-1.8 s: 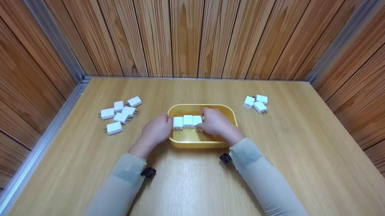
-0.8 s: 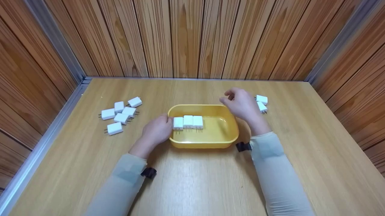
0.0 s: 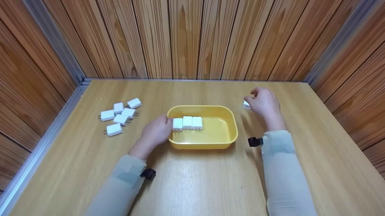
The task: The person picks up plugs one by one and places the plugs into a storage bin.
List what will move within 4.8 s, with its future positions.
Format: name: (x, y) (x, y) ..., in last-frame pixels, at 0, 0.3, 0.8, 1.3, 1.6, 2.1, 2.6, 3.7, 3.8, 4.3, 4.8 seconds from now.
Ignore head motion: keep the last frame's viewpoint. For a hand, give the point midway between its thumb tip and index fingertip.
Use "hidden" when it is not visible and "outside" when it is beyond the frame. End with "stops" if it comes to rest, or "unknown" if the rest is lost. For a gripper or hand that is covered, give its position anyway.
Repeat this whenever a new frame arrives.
white plug adapter: hidden hidden hidden (257, 105) (257, 106) (256, 106) (257, 106) (258, 105) (258, 105) (256, 103) (251, 99)
right hand: (251, 96) (255, 97) (256, 103) (258, 105) (258, 106) (257, 108) (260, 108) (262, 106) (263, 105) (258, 104) (254, 99)

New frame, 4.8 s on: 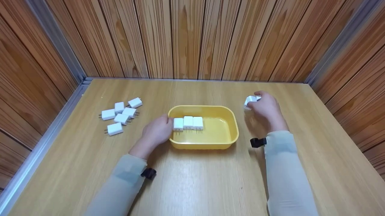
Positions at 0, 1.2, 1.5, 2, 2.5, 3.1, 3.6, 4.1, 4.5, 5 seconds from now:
white plug adapter: (252, 100) (235, 98) (230, 100) (219, 107) (212, 115) (209, 120) stops
right hand: (255, 99) (236, 98) (231, 101) (220, 109) (212, 116) (210, 121) stops

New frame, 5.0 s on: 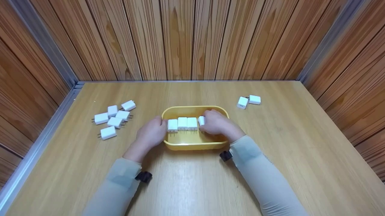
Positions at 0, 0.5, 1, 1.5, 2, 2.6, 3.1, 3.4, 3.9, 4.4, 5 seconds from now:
right hand: (205, 124) (203, 126) (202, 125) (201, 126) (202, 125) (201, 117) (212, 106) (227, 97) (238, 98) (239, 102) (239, 105)

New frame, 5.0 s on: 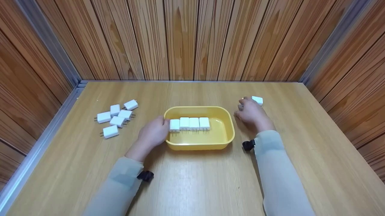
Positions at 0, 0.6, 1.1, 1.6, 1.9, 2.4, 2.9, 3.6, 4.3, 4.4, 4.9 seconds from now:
white plug adapter: (242, 104) (240, 108) (240, 110) (239, 110) (239, 110) (238, 111) (238, 110) (235, 103) (229, 100) (227, 100) (220, 105)
right hand: (241, 106) (240, 107) (242, 109) (243, 110) (242, 111) (240, 112) (240, 114) (237, 105) (230, 101) (229, 102) (222, 107)

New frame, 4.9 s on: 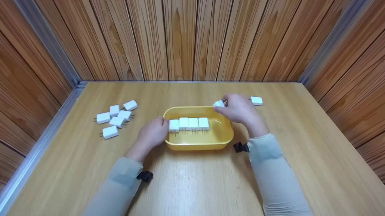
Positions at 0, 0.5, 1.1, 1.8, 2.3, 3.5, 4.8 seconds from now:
white plug adapter: (219, 105) (215, 110) (211, 114) (210, 115) (210, 115) (210, 118) (210, 121)
right hand: (221, 107) (217, 112) (214, 115) (212, 117) (213, 117) (213, 123) (214, 125)

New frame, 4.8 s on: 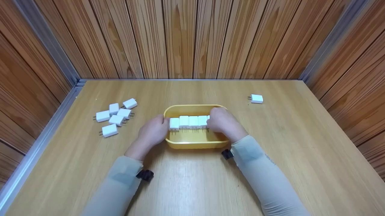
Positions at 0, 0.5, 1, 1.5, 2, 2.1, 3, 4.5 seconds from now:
right hand: (214, 123) (216, 116) (223, 102) (237, 96) (245, 96) (246, 96) (248, 101) (248, 104)

